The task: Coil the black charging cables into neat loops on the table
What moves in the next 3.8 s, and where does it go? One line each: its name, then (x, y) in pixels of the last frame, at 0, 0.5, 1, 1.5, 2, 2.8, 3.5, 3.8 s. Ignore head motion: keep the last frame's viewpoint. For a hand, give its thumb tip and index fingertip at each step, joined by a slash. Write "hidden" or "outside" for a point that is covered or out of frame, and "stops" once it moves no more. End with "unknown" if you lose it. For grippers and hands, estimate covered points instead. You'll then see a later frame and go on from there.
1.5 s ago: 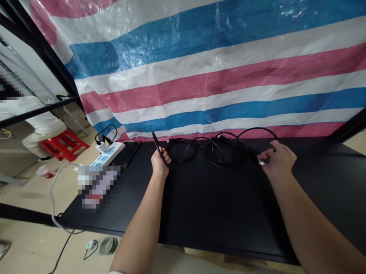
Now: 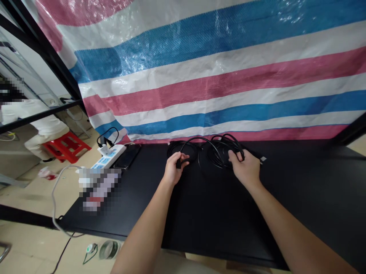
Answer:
black charging cable: (213, 148) (215, 158) (204, 157) (194, 156) (180, 152) (183, 152) stops
left hand: (182, 150)/(180, 159) (197, 153)/(193, 163) (188, 151)/(183, 147) (180, 152)/(176, 149) (173, 158)/(172, 150) (185, 158)/(188, 153) (201, 164)/(198, 153) (179, 153)/(181, 150)
right hand: (227, 150)/(239, 160) (245, 152)/(233, 167) (211, 153)/(215, 166) (208, 156)/(211, 161) (191, 151)/(192, 153) (243, 153)/(245, 154) (240, 148)/(238, 149) (254, 143)/(248, 144)

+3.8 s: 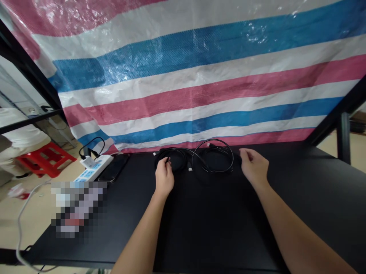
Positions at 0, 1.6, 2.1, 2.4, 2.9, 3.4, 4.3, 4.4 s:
black charging cable: (209, 157) (205, 151) (203, 153) (199, 155) (199, 153) (201, 151) (199, 157) (199, 158)
left hand: (168, 162)/(170, 159) (156, 158)/(156, 163) (151, 161)/(151, 163) (148, 162)/(148, 162) (151, 157)/(151, 161) (160, 155)/(160, 159) (175, 162)/(171, 176) (175, 162)/(172, 177)
right hand: (238, 149)/(233, 150) (244, 146)/(246, 149) (228, 157)/(245, 155) (225, 153)/(240, 154) (250, 143)/(242, 159) (210, 159)/(225, 156) (200, 184)/(212, 168) (197, 180)/(211, 170)

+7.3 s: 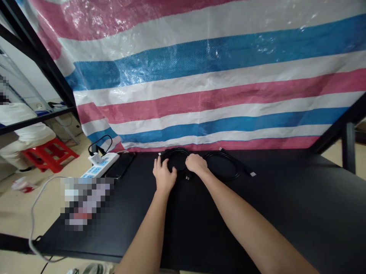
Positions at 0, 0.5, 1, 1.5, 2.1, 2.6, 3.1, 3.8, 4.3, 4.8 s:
black charging cable: (222, 165) (222, 165) (222, 165) (222, 165) (225, 168) (225, 168) (226, 178) (216, 168) (214, 157) (215, 156)
left hand: (173, 167)/(171, 160) (182, 172)/(189, 170) (180, 167)/(182, 162) (178, 168)/(181, 170) (177, 168)/(180, 170) (188, 172)/(189, 171) (201, 174)/(201, 164) (171, 156)/(171, 162) (155, 152)/(159, 163) (170, 155)/(170, 166)
right hand: (187, 158)/(188, 161) (221, 157)/(222, 157) (237, 164)/(237, 161) (236, 165)/(235, 164) (232, 166)/(233, 167) (232, 160)/(234, 162) (213, 169)/(214, 170) (234, 167)/(233, 166) (257, 149)/(256, 155) unknown

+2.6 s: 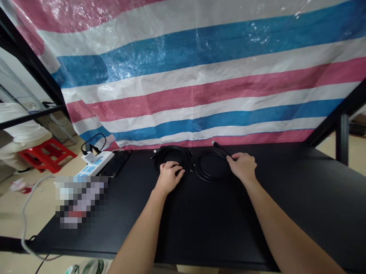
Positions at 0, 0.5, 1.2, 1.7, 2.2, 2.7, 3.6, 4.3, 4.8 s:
black charging cable: (212, 164) (207, 174) (200, 164) (199, 153) (205, 152) (205, 151) (207, 150) (206, 157) (201, 161)
left hand: (182, 169)/(183, 168) (194, 170)/(194, 161) (163, 153)/(164, 159) (148, 150)/(152, 160) (163, 153)/(163, 164) (163, 154)/(164, 164) (167, 156)/(168, 157) (186, 161)/(184, 164) (181, 158)/(183, 168)
right hand: (226, 156)/(228, 157) (205, 166)/(207, 166) (229, 162)/(228, 162) (250, 144)/(249, 150) unknown

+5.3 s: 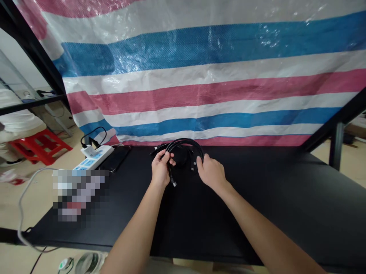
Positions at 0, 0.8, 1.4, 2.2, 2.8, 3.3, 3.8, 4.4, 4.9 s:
black charging cable: (185, 156) (173, 154) (172, 154) (218, 157) (221, 157) (222, 157) (223, 152) (218, 154) (204, 152)
bundle of coiled black cables: hidden (172, 156) (171, 156) (221, 159) (225, 161) stops
left hand: (171, 149)/(165, 152) (163, 158)/(160, 153) (163, 159)/(159, 156) (166, 160)/(164, 160) (160, 160)/(155, 169) (165, 159)/(159, 169) (172, 162)/(169, 165) (196, 168)/(194, 162) (155, 147)/(157, 161)
right hand: (197, 158)/(199, 163) (183, 149)/(185, 152) (171, 171)/(176, 165) (217, 170)/(225, 169) (231, 155)/(232, 158) (238, 152)/(240, 153) (241, 150)/(241, 151) (234, 161)/(235, 157) (256, 150)/(252, 152)

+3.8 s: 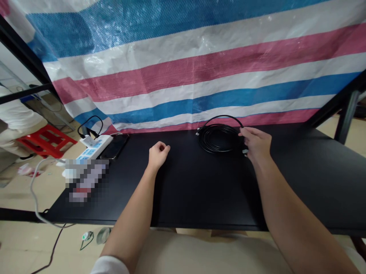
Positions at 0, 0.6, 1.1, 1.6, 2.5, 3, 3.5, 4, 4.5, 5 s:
black charging cable: (220, 132) (214, 134) (200, 133) (193, 146) (194, 132) (196, 132) (203, 130) (211, 131) (200, 135) (196, 142)
left hand: (168, 146)/(165, 150) (192, 150)/(190, 144) (149, 132)/(152, 146) (137, 135)/(141, 147) (132, 140)/(137, 147) (133, 137)/(140, 145) (152, 130)/(156, 144) (160, 133)/(162, 145) (170, 136)/(169, 143) (181, 138)/(180, 148)
right hand: (238, 129)/(239, 130) (229, 139)/(231, 136) (254, 127)/(249, 130) (220, 140)/(226, 140) (238, 130)/(249, 128) (230, 129)/(247, 131) (221, 132)/(233, 136) (235, 123)/(233, 137) (202, 142)/(216, 146) (207, 136)/(215, 149)

